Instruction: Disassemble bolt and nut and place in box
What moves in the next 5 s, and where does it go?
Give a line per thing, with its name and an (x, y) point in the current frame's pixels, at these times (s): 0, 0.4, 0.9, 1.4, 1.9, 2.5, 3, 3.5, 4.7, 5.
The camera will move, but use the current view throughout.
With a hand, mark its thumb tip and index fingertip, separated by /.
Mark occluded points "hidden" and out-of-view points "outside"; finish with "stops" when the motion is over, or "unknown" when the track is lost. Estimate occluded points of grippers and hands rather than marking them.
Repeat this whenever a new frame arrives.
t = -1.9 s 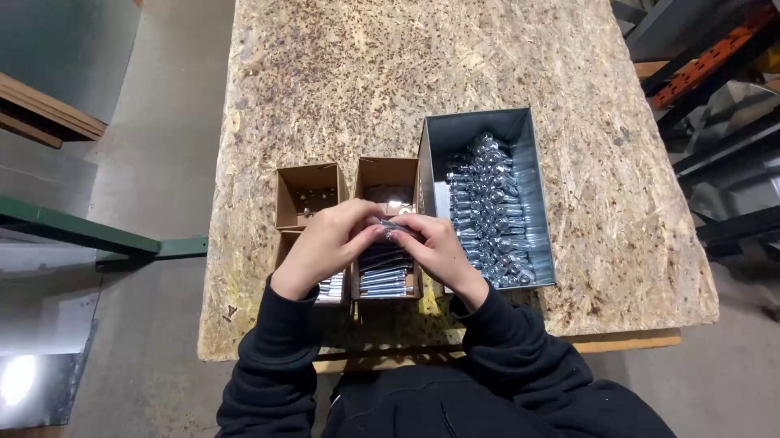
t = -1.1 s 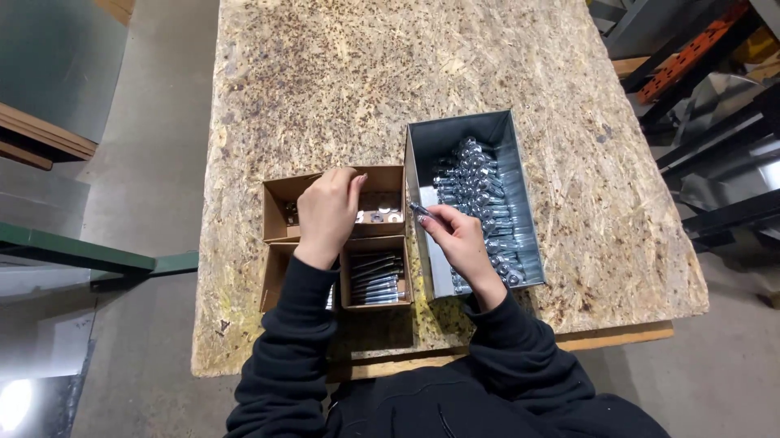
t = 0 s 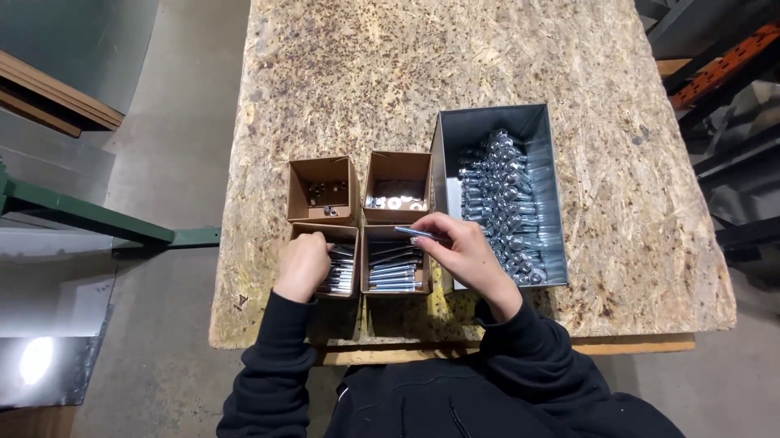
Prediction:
silver anchor bolt: hidden hidden hidden hidden (530, 202) (445, 219) (416, 226) (400, 236) (373, 242) (380, 236)
left hand: (331, 244)/(319, 250) (301, 228)/(304, 233) (330, 239)/(331, 242) (423, 237)/(423, 238) (455, 225)/(458, 223) (442, 220)/(441, 211) (415, 228)/(409, 223) (393, 233)/(396, 229) (362, 222)/(347, 257) (363, 227)/(369, 213)
right hand: (417, 240)/(412, 230) (420, 245)/(414, 236) (483, 211)/(487, 195) (515, 225)/(525, 215) (514, 202)/(527, 200) (454, 212)/(432, 217) (416, 233)/(405, 227) (402, 239)/(390, 234) (374, 247)/(368, 236) (377, 241)/(371, 232)

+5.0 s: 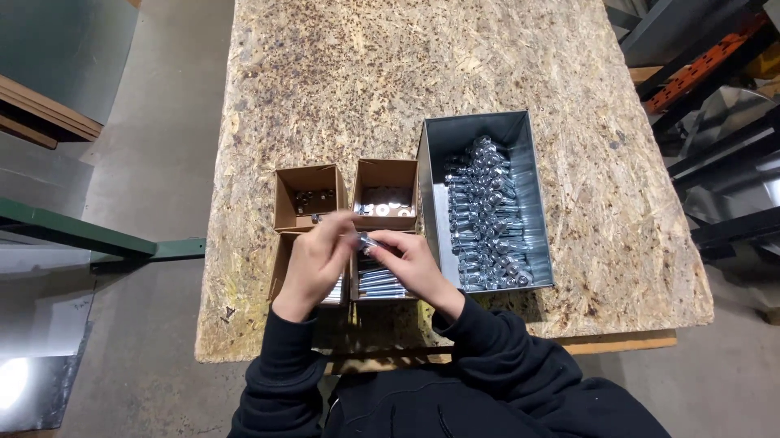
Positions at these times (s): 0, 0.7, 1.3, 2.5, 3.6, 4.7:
silver anchor bolt: (369, 243) (373, 242) (388, 231) (430, 220) (372, 256) (390, 256)
metal anchor sleeve: hidden hidden hidden (426, 218) (345, 251) hidden
flat metal washer: (363, 241) (366, 240) (383, 229) (376, 188) hidden hidden
left hand: (352, 235)/(358, 221) (365, 221)/(364, 216) (325, 205)/(313, 233) (381, 190)/(376, 183) (328, 254)/(334, 245) (296, 250)/(296, 257)
right hand: (367, 248)/(360, 240) (372, 247)/(364, 235) (393, 239)/(384, 227) (422, 229)/(419, 219) (374, 268)/(369, 247) (395, 263)/(391, 254)

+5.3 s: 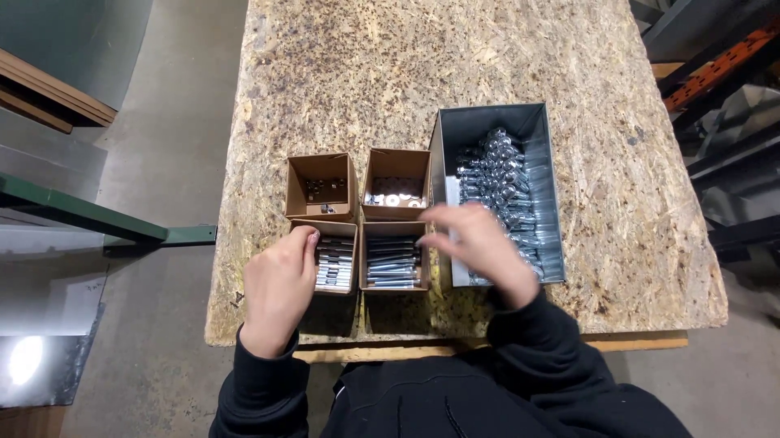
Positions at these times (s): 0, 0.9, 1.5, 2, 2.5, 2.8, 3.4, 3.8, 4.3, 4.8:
silver anchor bolt: hidden (522, 219) (464, 226) (416, 241) (419, 235) (417, 236) (411, 234) (411, 232) (411, 232) (424, 223)
flat metal washer: hidden hidden hidden hidden (414, 235) (410, 234) (402, 233) (404, 231) (404, 229) (416, 219)
left hand: (312, 238)/(316, 241) (460, 237)/(460, 239) (462, 231)/(466, 215) (407, 224)/(392, 257) (407, 232)/(409, 228) (403, 226)/(399, 233) (397, 229)/(395, 226) (394, 223)/(393, 227) (365, 210)/(358, 234) (315, 163)/(300, 184)
right hand: (422, 238)/(417, 222) (520, 229)/(516, 214) (466, 233)/(458, 223) (420, 247)/(417, 242) (422, 238)/(412, 227) (419, 236)/(408, 227) (416, 241)/(407, 231) (416, 239)/(407, 229) (415, 236)/(405, 226) (423, 229)/(418, 216)

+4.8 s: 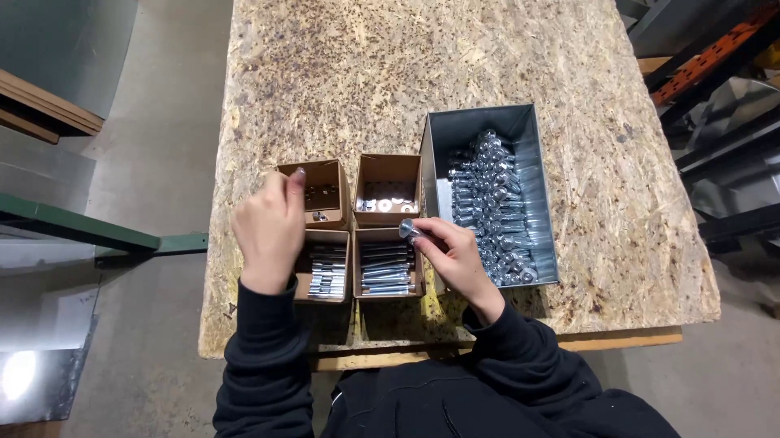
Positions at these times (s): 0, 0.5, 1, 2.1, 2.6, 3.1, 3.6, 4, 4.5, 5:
silver anchor bolt: (416, 232) (405, 245) (442, 224) (411, 238) (407, 246) (404, 248) hidden hidden hidden hidden
silver anchor bolt: hidden hidden hidden hidden hidden hidden hidden hidden (508, 241) (452, 241)
metal anchor sleeve: hidden hidden (440, 223) (318, 267) (321, 273) hidden hidden hidden hidden hidden
flat metal washer: (407, 229) (397, 243) hidden hidden hidden hidden hidden hidden hidden hidden
left hand: (304, 175)/(290, 197) (401, 253)/(404, 230) (385, 179)/(366, 158) (312, 267)/(297, 273) (298, 247)/(295, 250) (317, 268)/(313, 257) (281, 261)/(299, 230) (359, 255)/(373, 240) (449, 258)/(461, 250) (445, 248)/(451, 231)
right hand: (415, 238)/(409, 226) (411, 251)/(401, 240) (441, 231)/(434, 217) (410, 247)/(404, 234) (410, 252)/(404, 242) (409, 254)/(404, 245) (405, 245)/(399, 229) (521, 207)/(517, 197) (503, 250)/(504, 237) (456, 241)/(445, 230)

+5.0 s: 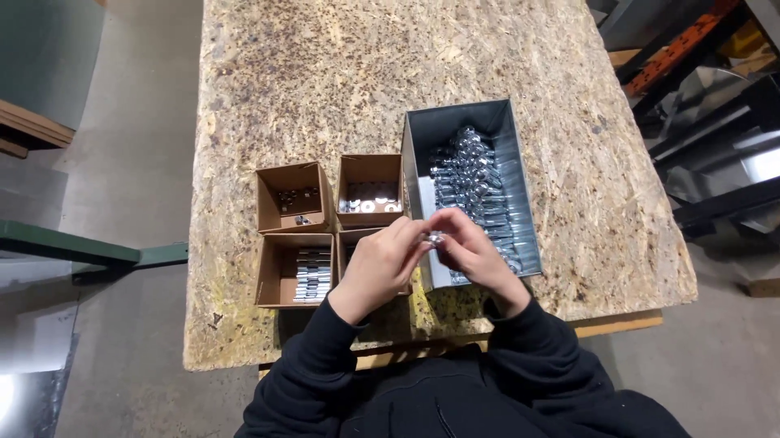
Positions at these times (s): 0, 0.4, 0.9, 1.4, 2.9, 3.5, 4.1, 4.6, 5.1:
silver anchor bolt: (434, 237) (387, 237) (330, 230) (338, 226) (347, 214) (356, 204) (373, 203) (395, 195) (384, 210)
metal anchor sleeve: hidden hidden hidden hidden hidden hidden hidden (393, 194) (379, 210)
flat metal washer: hidden hidden (321, 229) (333, 225) (340, 212) (347, 201) (364, 202) hidden hidden
small hex nut: hidden hidden (316, 230) (328, 226) (335, 209) hidden hidden hidden hidden
left hand: (427, 244)/(432, 227) (380, 238)/(377, 229) (295, 218)/(306, 217) (325, 231)/(327, 218) (336, 181)/(317, 226) (296, 184)/(288, 213) (356, 218)/(352, 187) (368, 186)/(365, 167) (378, 222)/(379, 206)
right hand: (438, 237)/(426, 226) (392, 249)/(375, 232) (337, 230)/(325, 228) (345, 224)/(330, 232) (347, 219)/(341, 211) (359, 210)/(353, 205) (380, 208)/(372, 201) (401, 198)/(394, 192) (393, 214)/(382, 210)

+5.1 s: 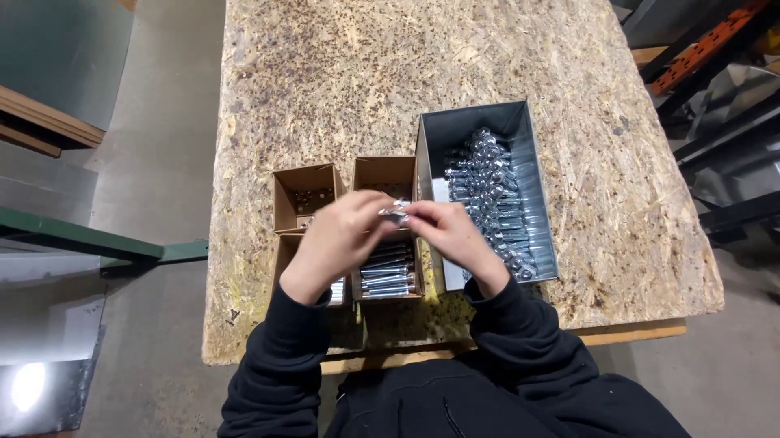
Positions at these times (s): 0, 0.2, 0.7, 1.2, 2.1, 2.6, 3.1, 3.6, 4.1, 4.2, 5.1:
silver anchor bolt: (397, 213) (380, 234) (390, 226) (390, 231) hidden hidden hidden hidden hidden hidden hidden
silver anchor bolt: hidden hidden hidden hidden hidden (515, 257) (540, 258) (434, 232) (400, 233) (401, 236) (383, 232)
metal anchor sleeve: (392, 213) (374, 233) (309, 268) (325, 268) hidden hidden hidden hidden hidden hidden hidden
left hand: (391, 225)/(392, 208) (373, 240)/(381, 224) (286, 270)/(291, 273) (304, 278)/(313, 279) (361, 259)/(364, 257) (392, 271)/(404, 271) (392, 268)/(402, 268) (434, 249)/(437, 232) (399, 238)/(390, 210) (395, 242)/(391, 220) (349, 223)/(355, 230)
right hand: (406, 217)/(395, 213) (381, 237)/(376, 221) (398, 228)/(391, 227) (396, 233)/(389, 232) (524, 206)/(519, 192) (510, 274)/(511, 254) (529, 269)/(535, 259) (433, 232)/(430, 216) (416, 228)/(391, 230) (413, 229)/(387, 231) (402, 232)/(384, 233)

